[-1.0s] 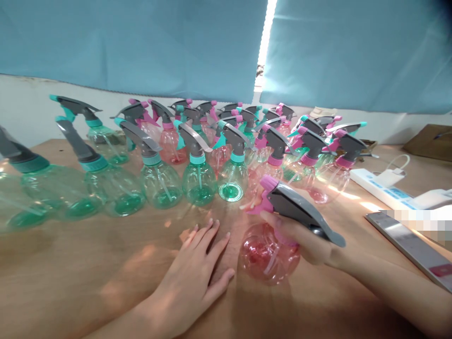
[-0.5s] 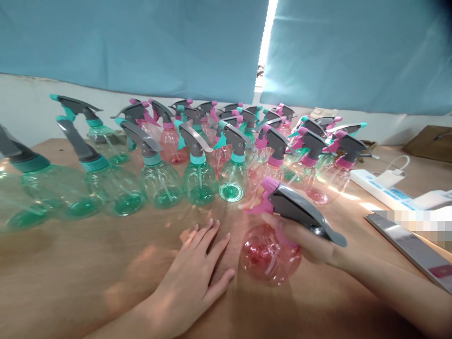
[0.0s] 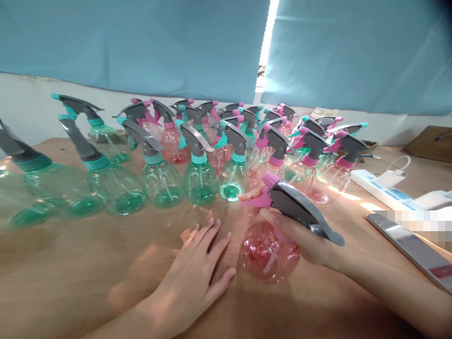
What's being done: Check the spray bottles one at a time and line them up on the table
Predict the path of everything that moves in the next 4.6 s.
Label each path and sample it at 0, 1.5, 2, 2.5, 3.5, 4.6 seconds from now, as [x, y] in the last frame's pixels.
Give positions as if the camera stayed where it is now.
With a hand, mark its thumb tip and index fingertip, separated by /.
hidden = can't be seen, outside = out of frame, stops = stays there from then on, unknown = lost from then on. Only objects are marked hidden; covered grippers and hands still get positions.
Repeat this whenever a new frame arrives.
right hand: [260, 209]/[253, 214] [275, 226]/[275, 229] unknown

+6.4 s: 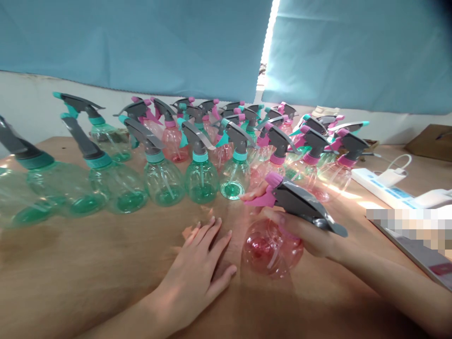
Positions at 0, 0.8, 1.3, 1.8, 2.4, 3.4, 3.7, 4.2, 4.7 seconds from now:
pink spray bottle: [275, 235] [276, 235] [277, 235] [276, 237] [278, 240] [428, 187] [376, 169] [364, 170] [371, 176]
left hand: [233, 267]/[232, 234] [233, 267]/[232, 234] [233, 266]/[232, 233] [233, 265]/[231, 234] [232, 263]/[230, 234] [326, 238]/[320, 218] [336, 232]/[332, 214] [338, 230]/[332, 212] [307, 241]/[304, 220]

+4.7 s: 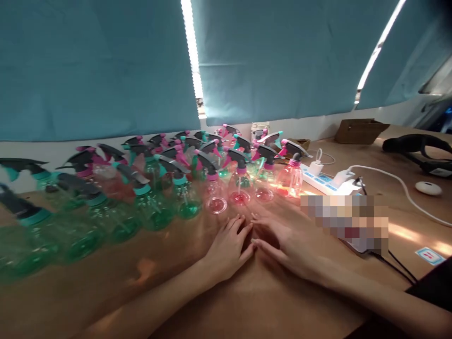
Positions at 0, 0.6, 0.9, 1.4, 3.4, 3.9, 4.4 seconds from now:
green spray bottle: outside outside outside outside [196, 266] [191, 263] [180, 247]
left hand: [254, 245]/[252, 226] outside/[75, 313] outside outside [218, 289]/[194, 237] [202, 301]/[200, 247] [194, 287]/[192, 247]
right hand: [259, 242]/[251, 224] [79, 337]/[87, 306] outside outside [165, 246]/[173, 234] [187, 241]/[189, 245] [172, 236]/[154, 228]

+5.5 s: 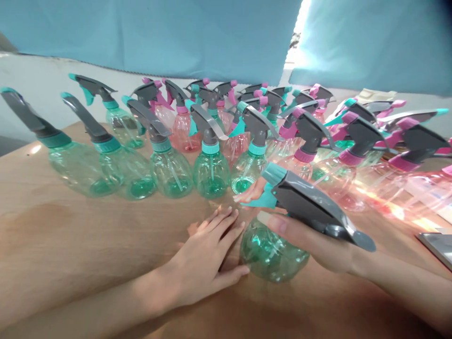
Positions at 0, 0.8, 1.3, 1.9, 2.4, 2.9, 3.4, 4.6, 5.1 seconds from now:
right hand: [255, 220]/[248, 210] [255, 214]/[237, 200] [255, 222]/[235, 196] [256, 218]/[241, 224] [255, 217]/[235, 214] [259, 217]/[239, 201] [262, 214]/[255, 211] [254, 216]/[246, 227] [256, 218]/[237, 206]

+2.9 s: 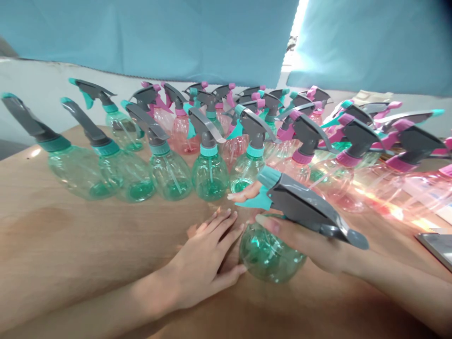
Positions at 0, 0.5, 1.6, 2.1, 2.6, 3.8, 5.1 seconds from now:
right hand: [257, 219]/[237, 204] [259, 217]/[253, 213] [252, 219]/[243, 229] [253, 220]/[235, 209] [255, 222]/[233, 208] [265, 211]/[268, 220] [260, 213]/[243, 198]

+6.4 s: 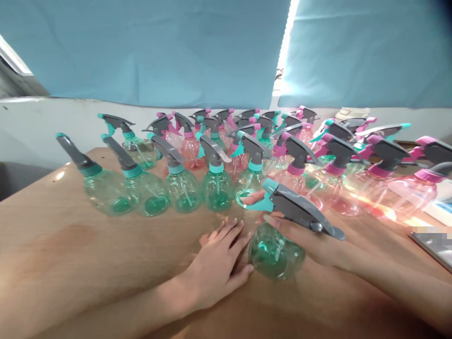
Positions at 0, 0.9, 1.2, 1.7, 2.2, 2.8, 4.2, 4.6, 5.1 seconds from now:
green spray bottle: [279, 240] [280, 239] [281, 241] [281, 240] [282, 241] [286, 243] [291, 248] [283, 248] [164, 293]
left hand: [248, 268]/[251, 235] [248, 266]/[250, 238] [248, 266]/[250, 236] [247, 266]/[251, 237] [248, 265]/[250, 235] [249, 263]/[251, 236] [247, 263]/[249, 237] [253, 279]/[252, 228] [191, 304]/[177, 245]
right hand: [265, 219]/[248, 206] [267, 225]/[256, 221] [272, 228]/[277, 237] [266, 220]/[252, 221] [273, 225]/[250, 206] [280, 228]/[254, 209] [284, 225]/[297, 235] [268, 220]/[260, 220] [120, 280]/[122, 245]

